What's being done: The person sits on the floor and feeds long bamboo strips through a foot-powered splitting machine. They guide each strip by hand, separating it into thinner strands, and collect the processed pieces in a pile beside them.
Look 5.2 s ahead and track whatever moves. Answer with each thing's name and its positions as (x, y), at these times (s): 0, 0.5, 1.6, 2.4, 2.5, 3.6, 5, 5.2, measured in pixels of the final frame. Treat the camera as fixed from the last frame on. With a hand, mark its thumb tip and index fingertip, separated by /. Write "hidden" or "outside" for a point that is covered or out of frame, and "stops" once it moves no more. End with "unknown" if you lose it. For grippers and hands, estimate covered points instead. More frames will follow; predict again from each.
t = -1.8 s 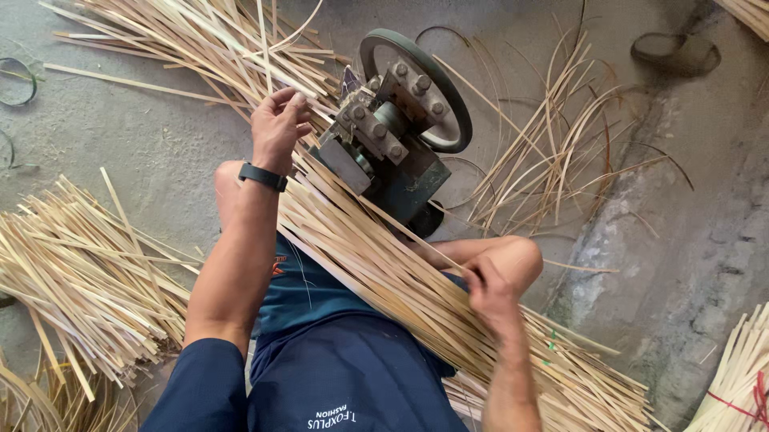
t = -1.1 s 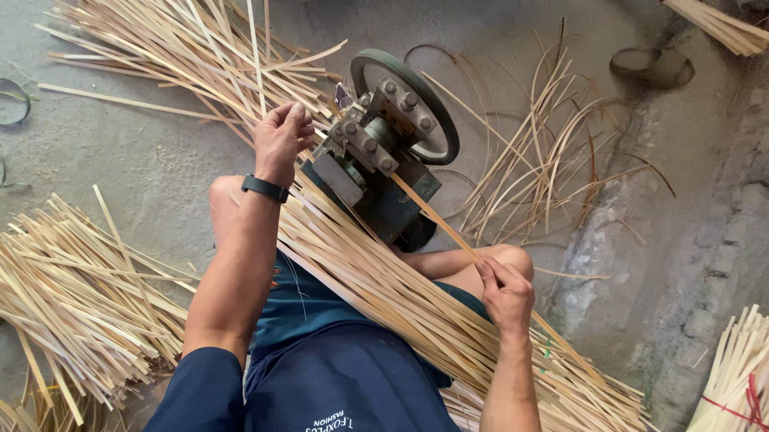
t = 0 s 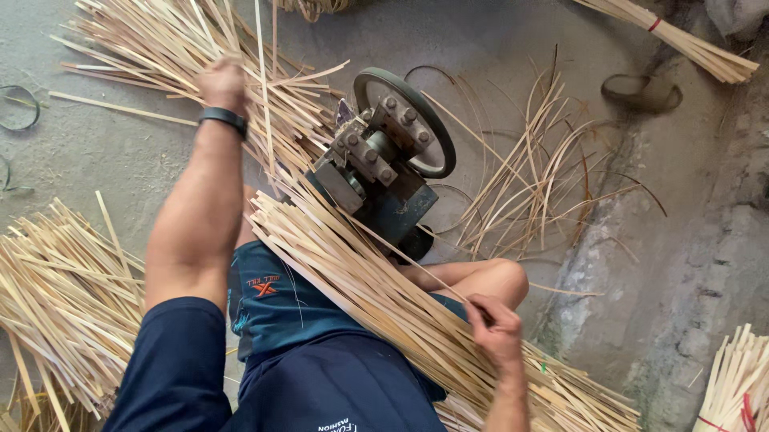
long thin bamboo strip: (457, 294) (507, 298) (355, 144) hidden hidden hidden hidden hidden
long thin bamboo strip: hidden hidden (447, 292) (526, 309) (527, 306) hidden hidden hidden
long thin bamboo strip: hidden hidden hidden hidden hidden hidden (345, 132) (291, 74)
left hand: (239, 55)/(243, 55) (478, 130)/(492, 42) (334, 133)/(332, 105) unknown
right hand: (471, 306)/(471, 299) (482, 272)/(486, 266) (446, 293)/(447, 289) (519, 301)/(523, 296) (522, 302)/(526, 298) (425, 271)/(423, 266) (445, 246)/(446, 239) (421, 277)/(422, 268)

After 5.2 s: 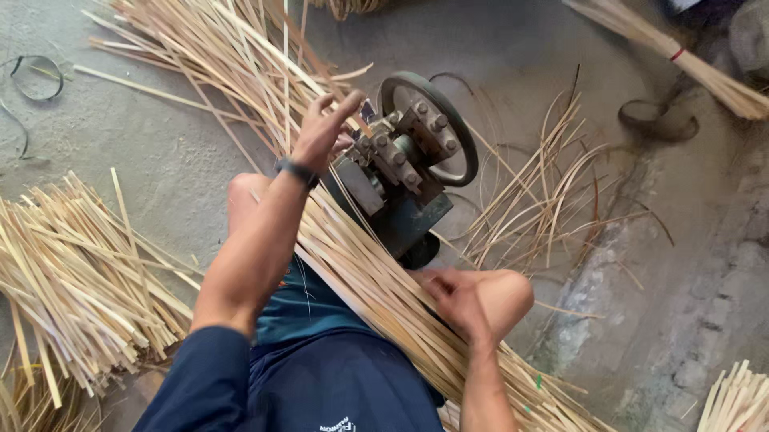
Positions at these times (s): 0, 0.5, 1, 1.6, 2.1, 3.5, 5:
long thin bamboo strip: (322, 72) (252, 51) (227, 65) (266, 86) (278, 96) hidden hidden
long thin bamboo strip: hidden (459, 309) (511, 318) (498, 297) (370, 134) (292, 105) hidden
long thin bamboo strip: hidden hidden hidden hidden hidden (444, 241) (308, 104)
left hand: (349, 106)/(335, 105) (258, 60)/(255, 46) (226, 51)/(229, 45) (275, 83)/(290, 85) (296, 102)/(301, 102) (319, 117)/(323, 113) (338, 109)/(337, 119)
right hand: (429, 284)/(430, 275) (454, 310)/(456, 305) (509, 321)/(512, 313) (486, 294)/(494, 286) (458, 289)/(460, 280) (467, 273)/(473, 266) (468, 278)/(472, 267)

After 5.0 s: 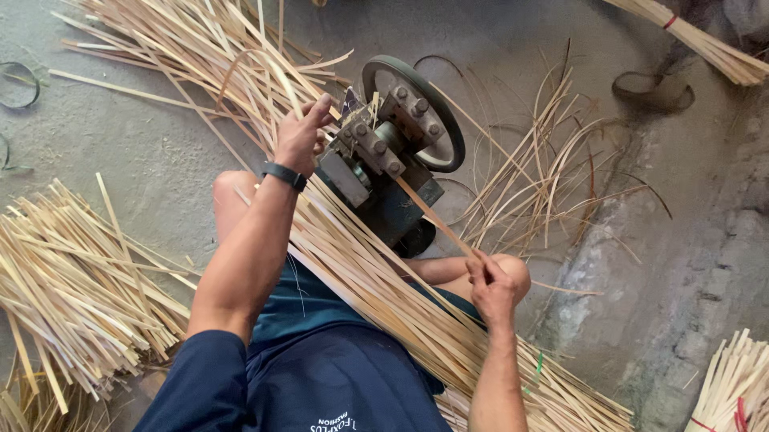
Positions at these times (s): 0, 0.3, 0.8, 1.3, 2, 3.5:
long thin bamboo strip: (402, 184) (295, 78) (299, 63) (314, 55) (202, 60) hidden
long thin bamboo strip: hidden (423, 278) (466, 293) (522, 306) (500, 325) (460, 243)
left hand: (323, 100)/(324, 109) (324, 102)/(325, 102) (324, 91)/(325, 93) (326, 75)/(328, 74) (196, 37)/(203, 38) (197, 70)/(214, 80)
right hand: (469, 264)/(472, 253) (425, 283)/(428, 277) (472, 298)/(473, 291) (556, 322)/(557, 318) (498, 306)/(503, 295) (459, 250)/(465, 241)

